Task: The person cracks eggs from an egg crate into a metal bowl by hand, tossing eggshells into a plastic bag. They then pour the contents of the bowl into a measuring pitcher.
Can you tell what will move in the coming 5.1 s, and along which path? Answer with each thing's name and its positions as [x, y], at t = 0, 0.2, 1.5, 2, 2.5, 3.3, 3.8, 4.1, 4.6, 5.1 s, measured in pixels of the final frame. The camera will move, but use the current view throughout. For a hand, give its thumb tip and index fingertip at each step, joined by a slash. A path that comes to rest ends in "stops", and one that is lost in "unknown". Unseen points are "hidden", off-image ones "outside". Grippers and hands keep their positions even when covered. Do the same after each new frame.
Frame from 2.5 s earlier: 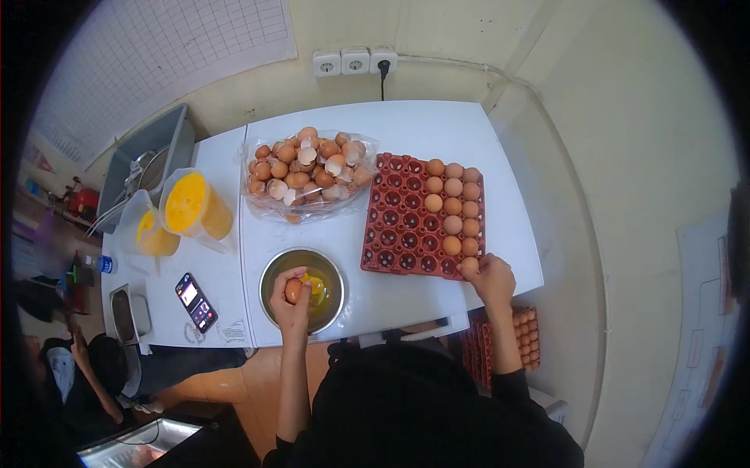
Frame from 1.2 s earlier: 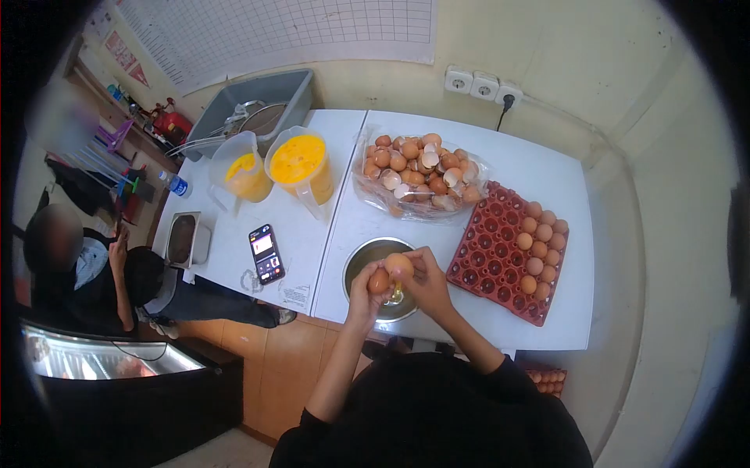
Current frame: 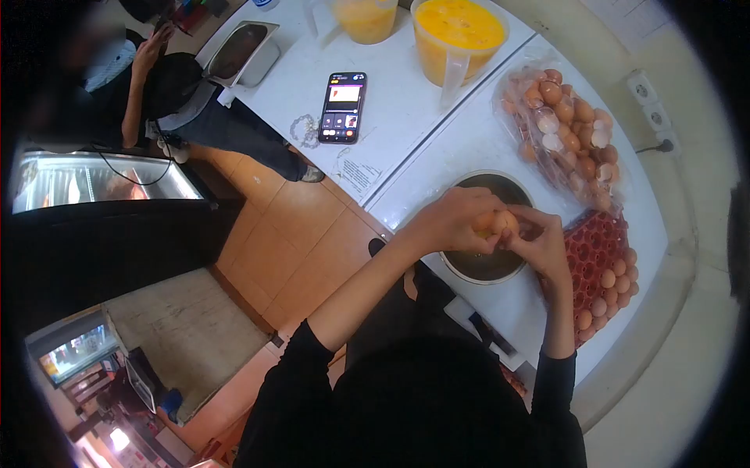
dark brown egg: [482, 222] [477, 218] [524, 221] [493, 219] [477, 215] [484, 220] [492, 232] [484, 232] [483, 225] [476, 221]
brown egg: [504, 223] [506, 221] [544, 218] hidden hidden hidden hidden hidden hidden hidden
brown egg: [584, 319] [584, 319] [584, 319] [584, 319] [584, 319] [590, 323] [559, 241] [509, 235] [503, 228] [495, 226]
left hand: [495, 240]/[504, 211] [486, 235]/[497, 208] [546, 239]/[563, 204] [517, 229]/[523, 204] [496, 218]/[500, 213] [500, 218]/[504, 218] [500, 206]/[508, 220] [496, 207]/[511, 215] [509, 245]/[512, 221] [500, 238]/[500, 220]
right hand: [502, 231]/[503, 212] [511, 236]/[508, 203] [548, 218]/[534, 200] [563, 81]/[577, 77] [624, 214]/[629, 208] [594, 332]/[609, 327] [568, 259]/[585, 242] [508, 258]/[530, 239] [521, 235]/[515, 226] [502, 243]/[513, 220]

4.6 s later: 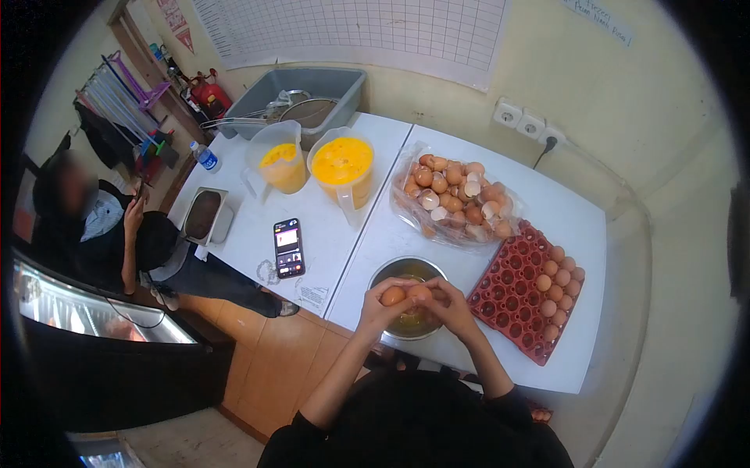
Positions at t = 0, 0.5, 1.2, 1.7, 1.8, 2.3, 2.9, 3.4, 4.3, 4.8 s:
dark brown egg: [393, 296] [392, 296] [389, 292] [390, 289] [390, 292] [389, 294] [402, 295] [415, 306] [401, 298] [393, 297]
brown egg: [418, 292] [415, 294] [419, 282] [456, 212] hidden hidden hidden hidden hidden hidden
brown egg: [551, 333] [551, 333] [551, 333] [551, 333] [551, 333] [551, 333] [551, 332] [499, 310] [424, 295] [417, 296]
left hand: [416, 301]/[413, 285] [414, 300]/[409, 288] [403, 293]/[408, 275] [407, 287]/[403, 266] [407, 288]/[404, 271] [404, 290]/[405, 280] [416, 292]/[418, 287] [417, 287]/[424, 292] [423, 302]/[421, 282] [415, 301]/[412, 289]
right hand: [423, 291]/[421, 287] [414, 302]/[419, 284] [428, 294]/[427, 270] [452, 223]/[456, 197] [452, 205]/[447, 180] [484, 260]/[492, 235] [547, 330]/[568, 330] [514, 304]/[504, 308] [433, 284]/[433, 285] [422, 305]/[423, 287]

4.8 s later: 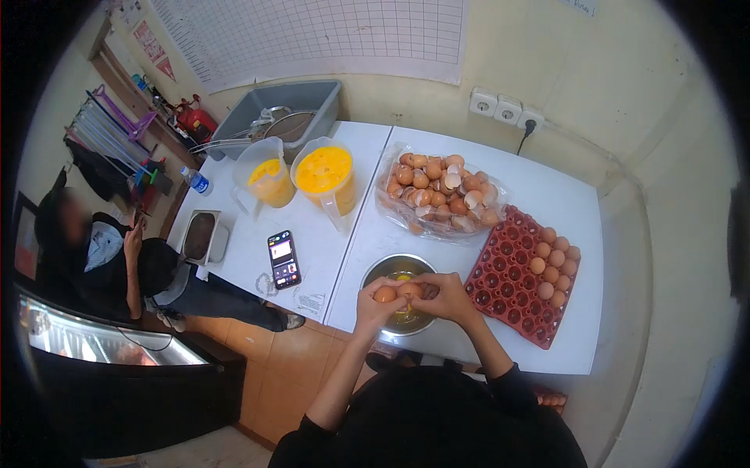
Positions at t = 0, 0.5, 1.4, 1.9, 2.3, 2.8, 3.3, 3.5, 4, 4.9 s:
dark brown egg: [384, 295] [375, 294] [375, 288] [383, 291] [389, 289] [394, 291] [397, 297] [395, 299] [399, 303] [392, 299]
brown egg: [409, 291] [410, 280] [472, 183] hidden hidden hidden hidden hidden hidden hidden
pale brown egg: [545, 290] [545, 290] [545, 290] [545, 290] [546, 290] [541, 288] [475, 291] [452, 291] [422, 295] [413, 288]
left hand: [406, 297]/[402, 285] [390, 295]/[393, 277] [394, 283]/[391, 276] [400, 286]/[398, 280] [405, 283]/[403, 279] [411, 286]/[410, 281] [413, 289]/[416, 285] [411, 290]/[413, 287] [393, 284]/[406, 288] [386, 282]/[401, 281]
right hand: [412, 299]/[412, 282] [430, 291]/[409, 277] [464, 188]/[475, 170] [464, 217]/[473, 195] [551, 300]/[556, 279] [542, 292]/[554, 282] [494, 276]/[469, 287] [471, 277]/[447, 291] [417, 305]/[415, 288] [409, 294]/[416, 274]

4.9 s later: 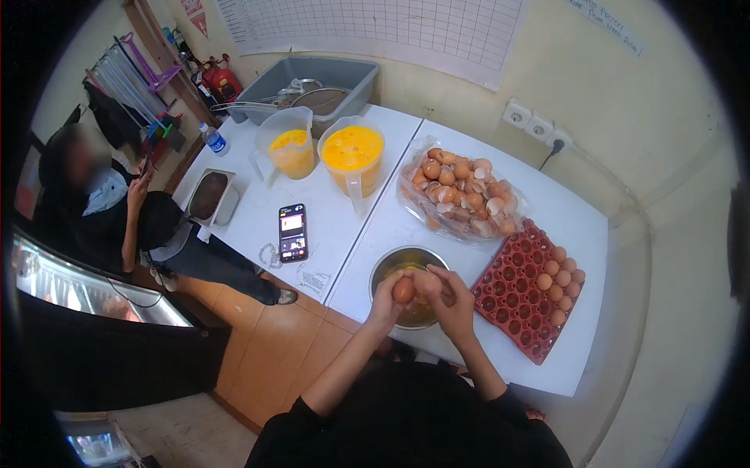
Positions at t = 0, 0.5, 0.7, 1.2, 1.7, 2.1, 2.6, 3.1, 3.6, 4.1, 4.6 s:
dark brown egg: [403, 290] [393, 285] [391, 287] [399, 291] [398, 288] [399, 287] [399, 286] [388, 289] [380, 284] [405, 279] [394, 273]
pale brown egg: [427, 283] [423, 284] [421, 288] [423, 292] [422, 285] [420, 283] [420, 283] [422, 283] [427, 270] [434, 269] [463, 180]
left hand: [400, 272]/[415, 273] [419, 290]/[413, 275] [418, 293]/[411, 279] [423, 299]/[415, 284] [421, 293]/[410, 279] [422, 291]/[409, 277] [420, 290]/[409, 276] [407, 291]/[405, 276] [399, 283]/[396, 268] [430, 282]/[425, 263] [415, 268]/[408, 262]
right hand: [425, 288]/[434, 269] [426, 291]/[433, 279] [424, 295]/[431, 283] [426, 299]/[432, 286] [424, 294]/[432, 277] [424, 291]/[429, 274] [424, 292]/[428, 272] [437, 294]/[434, 264] [442, 284]/[440, 262] [430, 272]/[428, 255] [454, 193]/[461, 171]

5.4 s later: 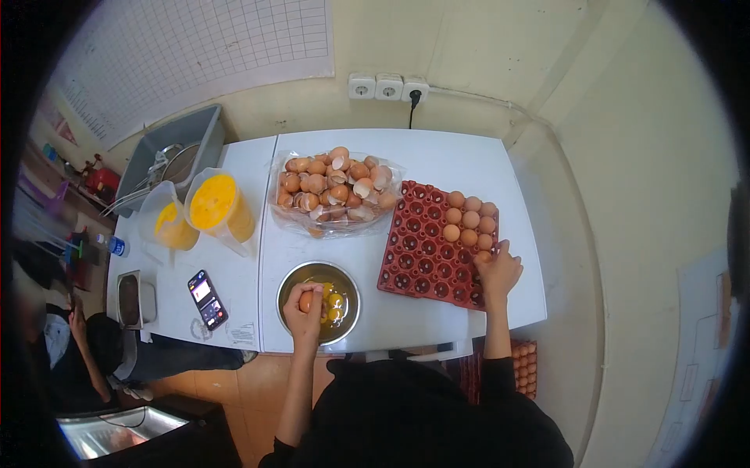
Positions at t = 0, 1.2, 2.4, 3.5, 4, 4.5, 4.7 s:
dark brown egg: [307, 301] [301, 308] [288, 320] [296, 309] [298, 306] [295, 312] [296, 314]
brown egg: [483, 259] [322, 296] [313, 296] hidden hidden hidden hidden
eggshell half: hidden hidden hidden [310, 231] [310, 231] [294, 249] [289, 255]
left hand: [318, 286]/[319, 289] [299, 298]/[311, 287] [304, 316]/[299, 300] [314, 303]/[304, 290] [313, 301]/[305, 290] [308, 306]/[303, 297] [309, 307]/[304, 298]
right hand: [477, 256]/[499, 249] [327, 295]/[325, 280] [333, 299]/[305, 293] [348, 190]/[351, 161] [456, 233]/[460, 215] [319, 253]/[296, 243] [305, 251]/[294, 247]

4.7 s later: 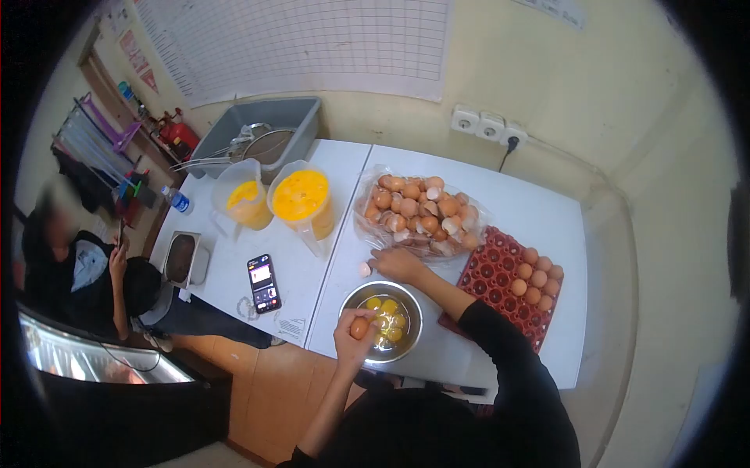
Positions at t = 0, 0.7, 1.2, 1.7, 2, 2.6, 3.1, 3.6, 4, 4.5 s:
metal bowl: [381, 321] [381, 321] [382, 320] [378, 283] [311, 178] [223, 155] [214, 157] [205, 163] [192, 171] [242, 125]
dark brown egg: [359, 328] [363, 330] [363, 330] [322, 340] [330, 344] hidden hidden hidden hidden hidden
eggshell half: [364, 269] [371, 200] hidden hidden hidden hidden hidden hidden hidden hidden
left hand: [373, 324]/[371, 315] [376, 325]/[372, 317] [372, 326]/[368, 320] [331, 336]/[328, 334] [339, 340]/[337, 338] [315, 333]/[315, 332] [308, 337]/[310, 334] [314, 339]/[315, 335] [314, 339]/[316, 335] [315, 346]/[317, 344]
right hand: [379, 268]/[369, 261] [384, 212]/[378, 195] [400, 310]/[401, 299] [406, 276]/[403, 266] [349, 165]/[352, 157] [235, 133]/[228, 117] [233, 138]/[217, 118] [228, 145]/[203, 126] [219, 152]/[187, 141] [260, 119]/[266, 110]

